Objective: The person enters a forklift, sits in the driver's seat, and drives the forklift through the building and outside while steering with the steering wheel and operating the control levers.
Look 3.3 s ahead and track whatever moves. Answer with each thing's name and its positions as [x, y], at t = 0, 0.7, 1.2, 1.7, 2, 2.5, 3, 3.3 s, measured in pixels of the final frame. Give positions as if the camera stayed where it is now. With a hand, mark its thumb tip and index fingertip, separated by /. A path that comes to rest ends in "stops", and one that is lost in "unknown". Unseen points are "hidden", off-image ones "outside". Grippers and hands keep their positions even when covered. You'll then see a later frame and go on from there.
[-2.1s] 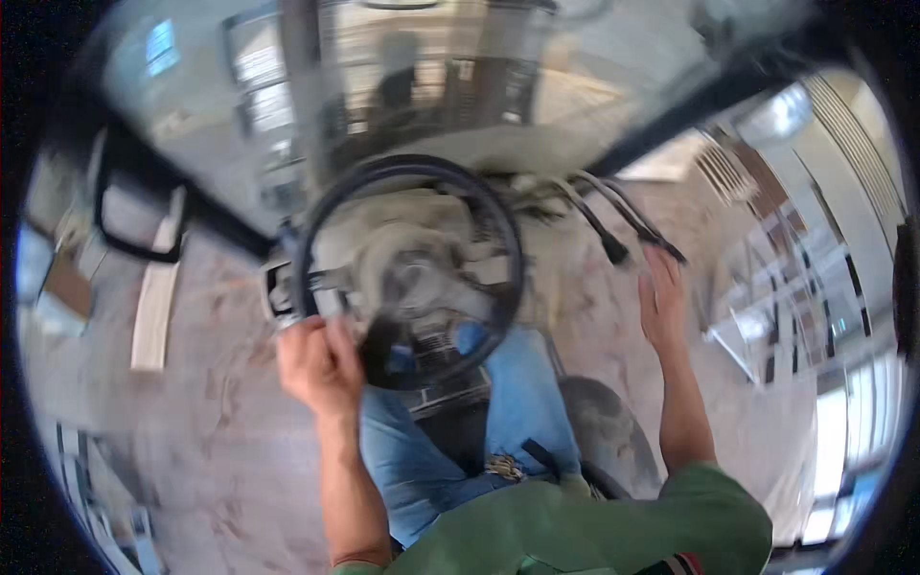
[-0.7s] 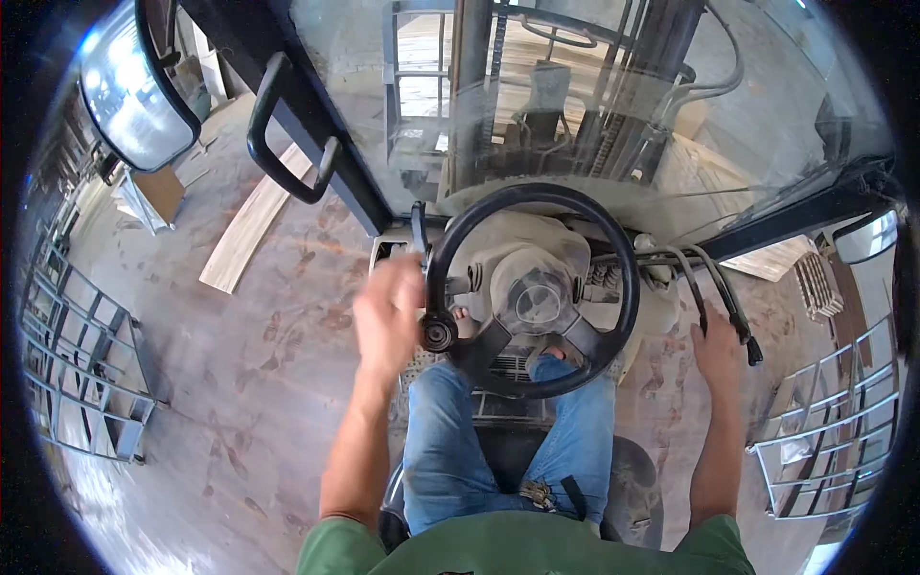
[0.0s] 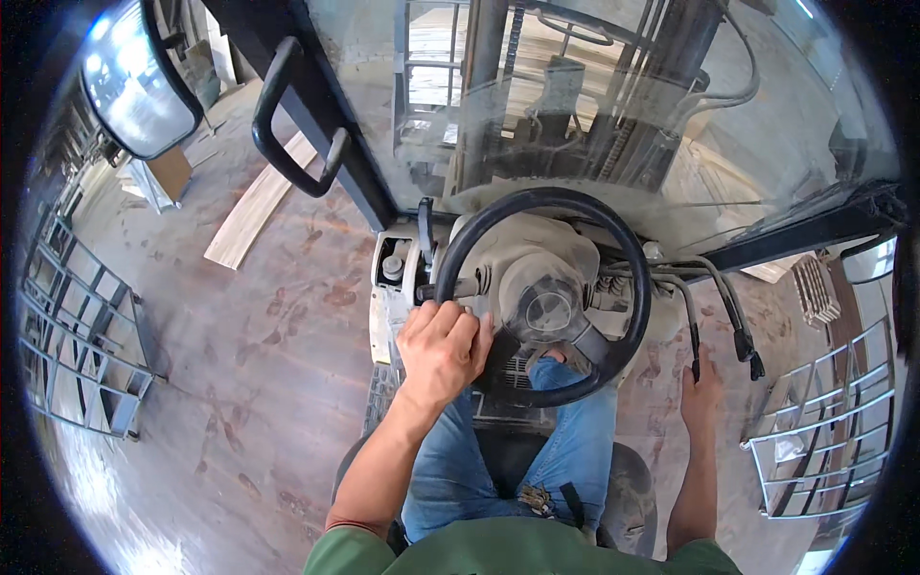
black steering wheel: [543, 298] [511, 285] [508, 285] [513, 293] [514, 296] [532, 307] [561, 308] [579, 333]
control lever with black knob: [696, 359] [680, 336] [680, 342] [683, 351] [685, 352] [707, 328] [728, 287] [736, 296]
left hand: [486, 315]/[468, 336] [432, 301]/[421, 318] [419, 293]/[412, 309] [430, 307]/[418, 326] [432, 312]/[422, 328] [461, 326]/[451, 345] [503, 318]/[493, 338] [530, 338]/[513, 364]
right hand: [689, 370]/[703, 344] [675, 346]/[688, 323] [673, 347]/[688, 323] [676, 358]/[691, 332] [676, 359]/[691, 332] [698, 333]/[710, 313] [727, 295]/[730, 283] [738, 307]/[739, 293]

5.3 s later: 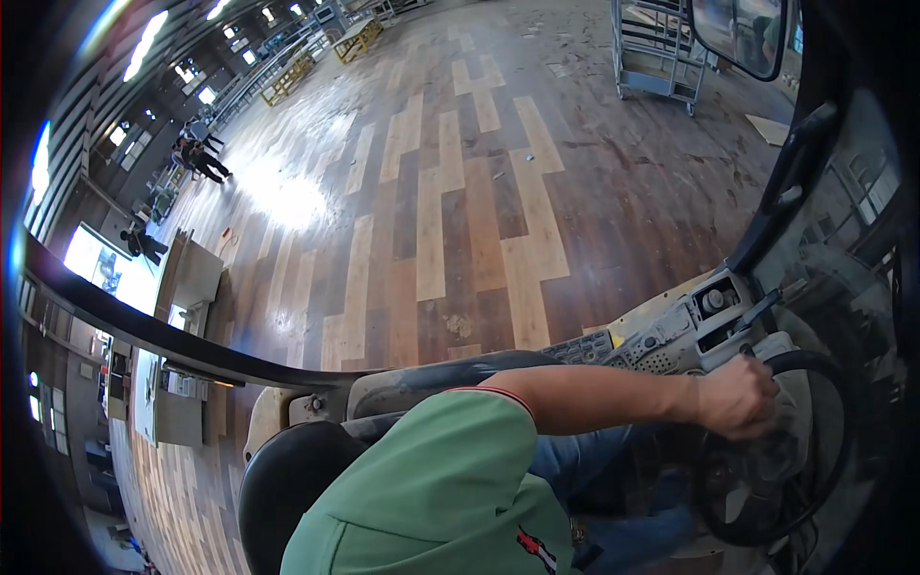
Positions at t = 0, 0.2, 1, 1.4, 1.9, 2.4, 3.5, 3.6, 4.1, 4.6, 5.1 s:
black steering wheel: [772, 448] [752, 459] [639, 554] [820, 513] hidden hidden hidden hidden hidden hidden hidden
left hand: [762, 423]/[749, 411] [761, 416]/[749, 403] [637, 508]/[628, 497] [813, 505]/[774, 528] unknown

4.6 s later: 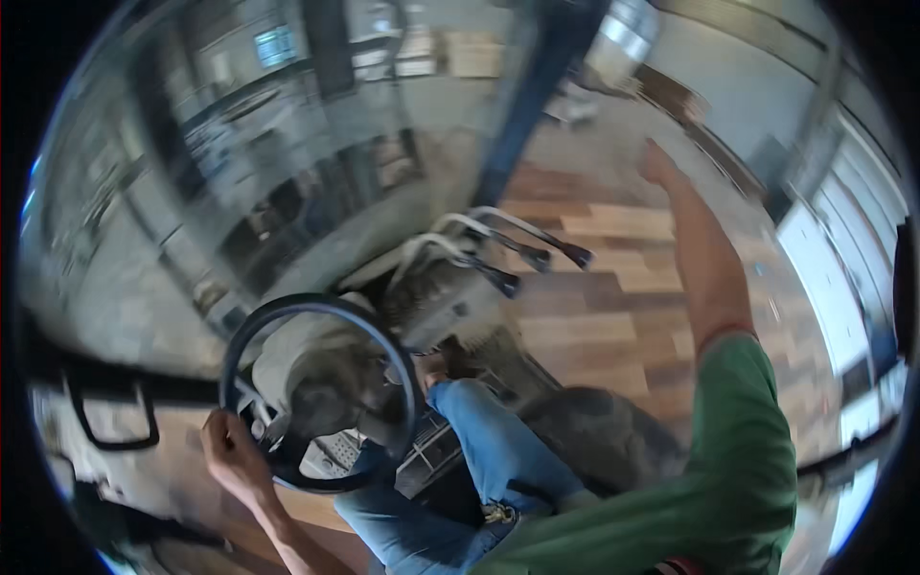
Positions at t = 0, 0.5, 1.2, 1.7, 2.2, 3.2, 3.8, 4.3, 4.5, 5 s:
black steering wheel: [321, 394] [348, 348] [318, 443] [333, 465] [333, 448] [337, 421] [348, 376] [360, 346] [358, 344] [353, 343]
left hand: [237, 404]/[230, 395] [247, 359]/[243, 352] [247, 428]/[248, 435] [259, 442]/[263, 457] [255, 427]/[258, 437] [266, 413]/[261, 411] [267, 392]/[264, 392] [250, 362]/[249, 358] [247, 361]/[246, 359] [252, 369]/[245, 365]
right hand: [665, 171]/[666, 157] [720, 154]/[717, 139] [723, 189]/[719, 165] [588, 332]/[584, 324] [547, 385]/[545, 379] [520, 416]/[520, 389] [518, 405]/[522, 376] [519, 388]/[526, 354] stops

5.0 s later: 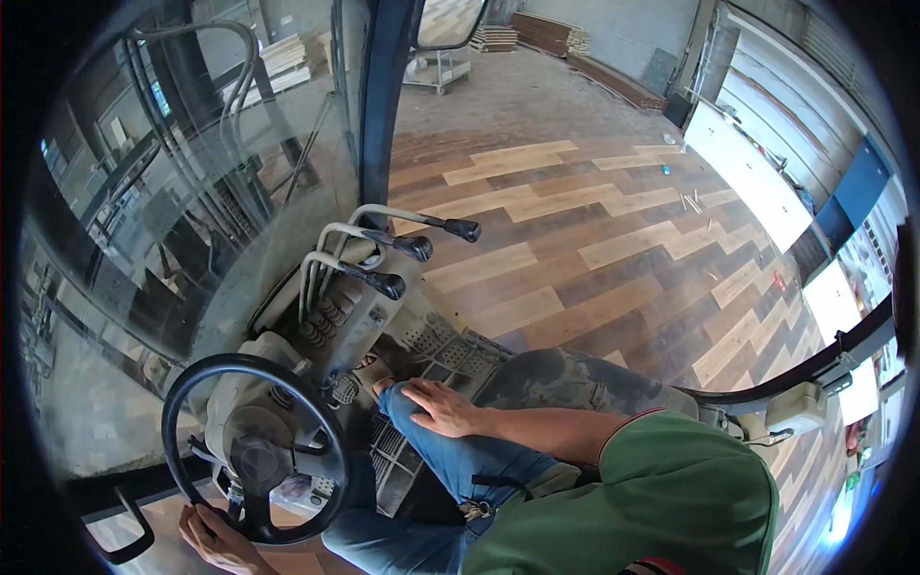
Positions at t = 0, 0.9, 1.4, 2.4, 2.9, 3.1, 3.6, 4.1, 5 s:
black steering wheel: [256, 450] [256, 448] [255, 448] [239, 541] [253, 526] [280, 527] outside outside hidden
left hand: [195, 507]/[190, 505] [207, 510]/[209, 512] [208, 514]/[209, 516] outside [375, 522]/[356, 513] [280, 454]/[271, 440] outside unknown
right hand: [412, 419]/[403, 386] [417, 419]/[408, 388] [414, 419]/[403, 386] [418, 478]/[406, 452] [433, 481]/[423, 451] [453, 501]/[441, 471] [509, 553]/[497, 527] outside/[575, 571] outside

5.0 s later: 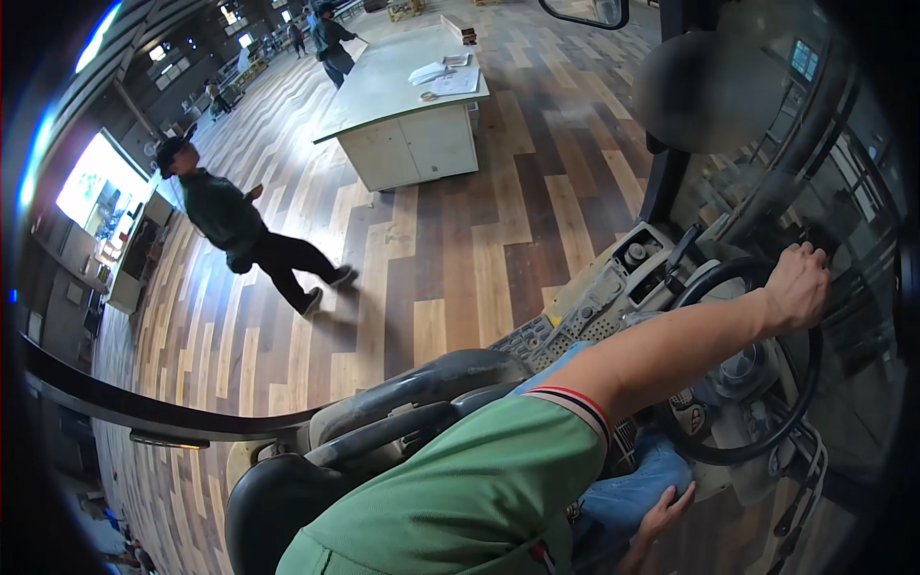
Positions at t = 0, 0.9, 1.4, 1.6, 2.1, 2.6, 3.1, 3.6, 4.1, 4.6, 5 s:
black steering wheel: [739, 362] [504, 474] [197, 499] [167, 487] [108, 494] [135, 514] [95, 510] hidden [90, 504] stops
left hand: [816, 300]/[811, 287] outside [143, 506]/[143, 501] [138, 500]/[132, 493] [108, 426]/[106, 422] unknown
right hand: [674, 487]/[694, 482] [438, 556]/[464, 561] [244, 553]/[264, 569] [227, 556]/[242, 574] [231, 568]/outside [232, 571]/outside [187, 562]/outside [169, 556]/[179, 572] [147, 558]/[152, 569] stops

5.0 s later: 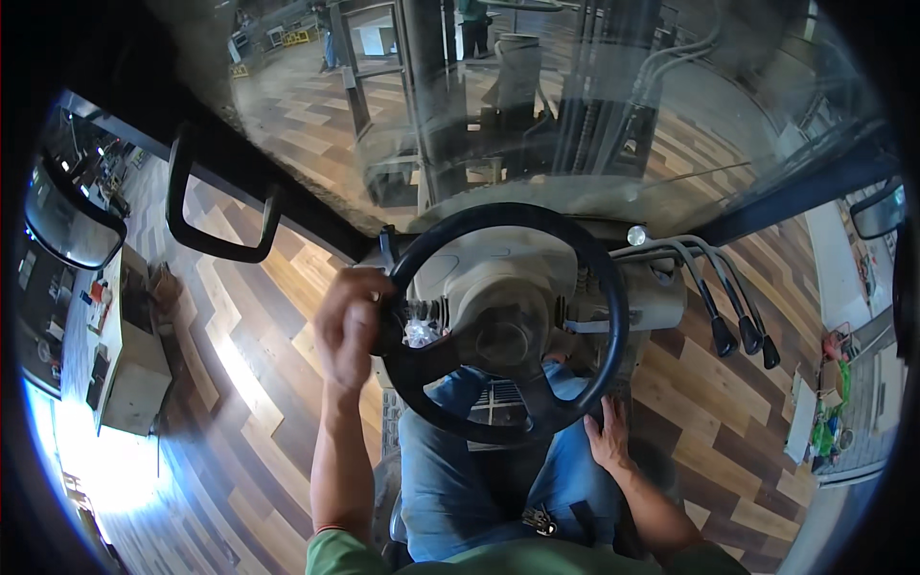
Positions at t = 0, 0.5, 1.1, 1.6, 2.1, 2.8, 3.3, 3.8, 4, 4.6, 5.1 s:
black steering wheel: [503, 325] [498, 302] [490, 297] [490, 209] [496, 119] [492, 66] [469, 53] [467, 69] [470, 63] [472, 59] [468, 68]
left hand: [365, 300]/[383, 294] [549, 441]/[531, 440] [404, 271]/[389, 292] [594, 151]/[578, 152] [471, 109]/[465, 122] [544, 64]/[539, 66] [512, 47]/[512, 49] [483, 64]/[483, 67] [459, 56]/[461, 60] [459, 26]/[455, 32] [503, 32]/[499, 35]
right hand: [586, 418]/[602, 389] [585, 409]/[600, 383] [592, 398]/[610, 372] [575, 313]/[588, 290] [566, 189]/[574, 176] [541, 113]/[543, 104] [515, 82]/[511, 77] [514, 95]/[511, 87] stops

